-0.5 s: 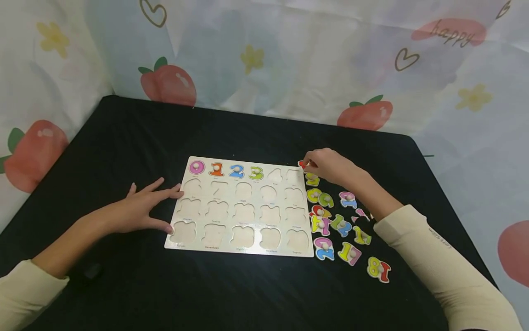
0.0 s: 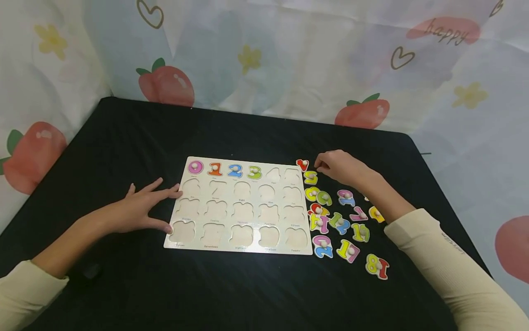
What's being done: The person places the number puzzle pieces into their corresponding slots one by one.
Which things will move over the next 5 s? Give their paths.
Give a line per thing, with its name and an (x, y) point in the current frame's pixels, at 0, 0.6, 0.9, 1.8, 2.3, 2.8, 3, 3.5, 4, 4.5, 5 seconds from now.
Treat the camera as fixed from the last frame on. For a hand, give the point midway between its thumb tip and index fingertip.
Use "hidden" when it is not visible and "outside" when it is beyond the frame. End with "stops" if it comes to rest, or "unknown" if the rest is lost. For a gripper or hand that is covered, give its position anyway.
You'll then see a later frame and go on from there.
red number 4 puzzle piece: (303, 165) (303, 165) (303, 165) (304, 163) (284, 171) (272, 174) stops
right hand: (327, 170) (327, 168) (317, 164) (315, 165) (296, 171) (283, 173) (281, 174) (284, 175) (307, 172) (318, 177) (311, 174)

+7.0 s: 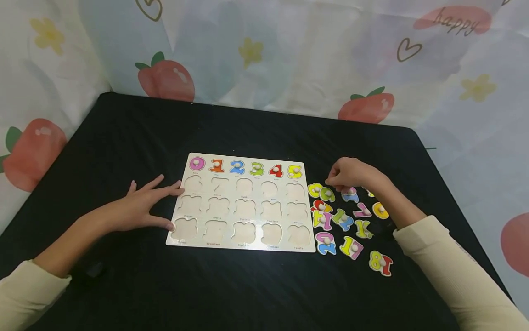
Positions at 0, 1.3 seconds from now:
green number 6 puzzle piece: (327, 194) (318, 181)

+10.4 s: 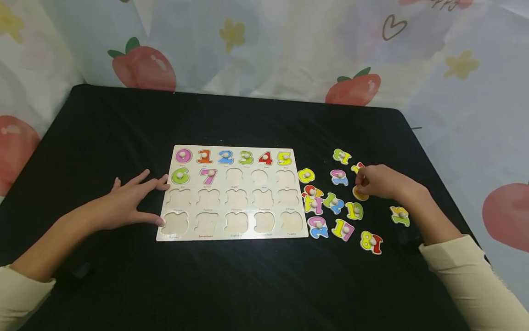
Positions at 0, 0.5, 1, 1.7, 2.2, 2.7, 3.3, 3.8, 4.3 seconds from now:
yellow number 8 puzzle piece: (306, 176) (304, 177) (289, 164) (234, 177) stops
orange number 9 puzzle piece: (360, 193) (360, 193) (360, 193) (360, 193) (360, 193) (360, 193) (359, 189) (328, 175) (286, 169)

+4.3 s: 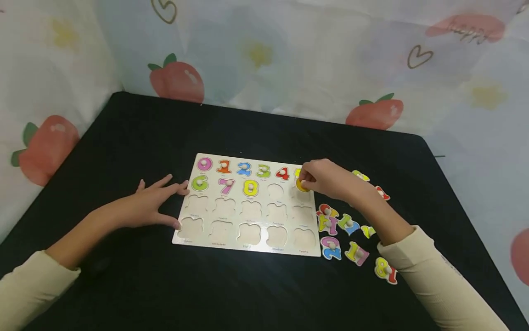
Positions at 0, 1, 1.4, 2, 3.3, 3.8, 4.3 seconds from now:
orange number 9 puzzle piece: (303, 184) (286, 182) (281, 185) (276, 188) stops
right hand: (313, 187) (295, 182) (292, 185) (291, 191) (284, 191) (311, 176) (364, 179)

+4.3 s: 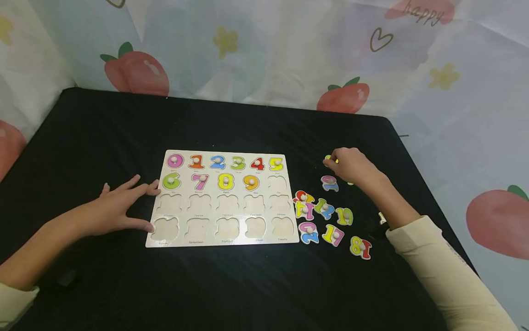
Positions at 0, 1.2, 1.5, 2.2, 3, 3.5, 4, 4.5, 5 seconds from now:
blue and pink number 10 puzzle piece: (330, 184) (329, 184) (319, 180) (277, 182) stops
right hand: (336, 164) (337, 183) (329, 179) (285, 185) (287, 184) (316, 175) (366, 177) (372, 177) (366, 176)

